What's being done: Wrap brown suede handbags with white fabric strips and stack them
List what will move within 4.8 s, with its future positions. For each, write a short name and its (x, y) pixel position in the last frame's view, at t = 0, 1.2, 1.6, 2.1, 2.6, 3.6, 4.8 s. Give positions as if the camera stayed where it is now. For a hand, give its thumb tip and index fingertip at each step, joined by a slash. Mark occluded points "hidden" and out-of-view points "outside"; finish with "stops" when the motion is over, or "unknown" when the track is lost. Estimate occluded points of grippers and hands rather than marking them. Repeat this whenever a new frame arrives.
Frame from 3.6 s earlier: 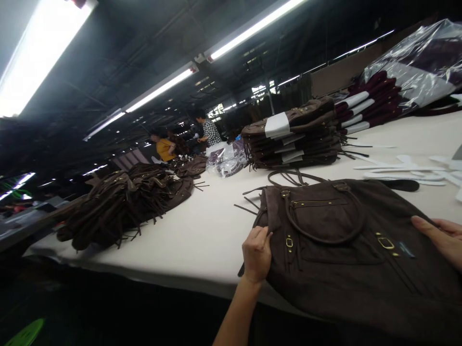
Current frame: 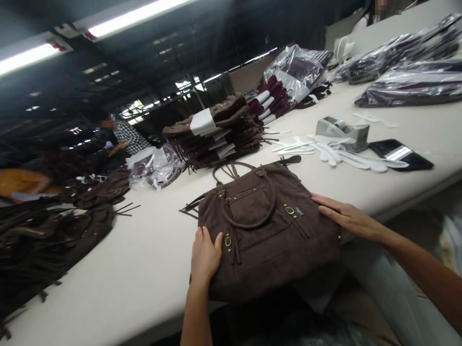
brown suede handbag with gold buckles: (263, 231) (230, 192) (239, 189) (249, 229) (250, 231) (238, 207) (224, 227)
left hand: (218, 233)/(205, 227) (202, 210)/(201, 212) (213, 218)/(212, 213) (208, 280)/(202, 257) (195, 250)/(187, 247) (152, 202)/(159, 215) (174, 264)/(167, 265)
right hand: (318, 208)/(309, 197) (264, 189)/(260, 166) (266, 174)/(262, 167) (329, 230)/(320, 228) (300, 228)/(295, 201) (289, 240)/(269, 214) unknown

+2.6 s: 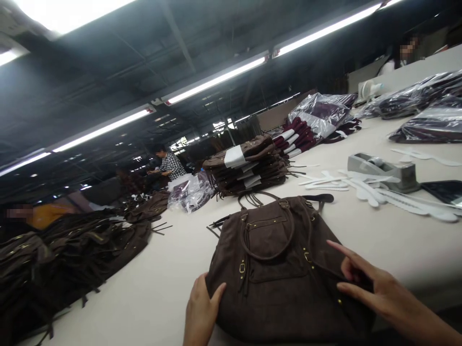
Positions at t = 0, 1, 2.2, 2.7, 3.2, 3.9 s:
brown suede handbag with gold buckles: (278, 271) (265, 241) (250, 261) (233, 265) (270, 250) (272, 255)
left hand: (219, 281)/(212, 277) (191, 224)/(194, 237) (200, 292)/(192, 292) (191, 278)/(182, 289) (211, 272)/(207, 262) (251, 288)/(241, 278)
right hand: (338, 279)/(329, 243) (326, 291)/(299, 253) unknown

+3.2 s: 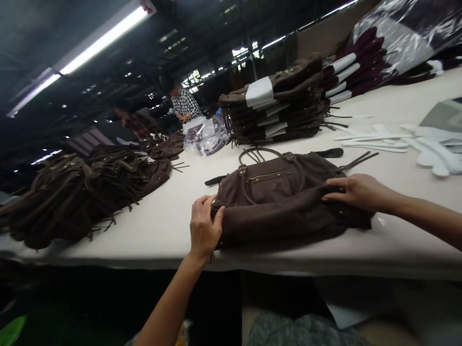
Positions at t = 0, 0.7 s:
left hand: (223, 208)/(220, 200) (259, 226)/(250, 217)
right hand: (323, 193)/(325, 190) (310, 211)/(312, 207)

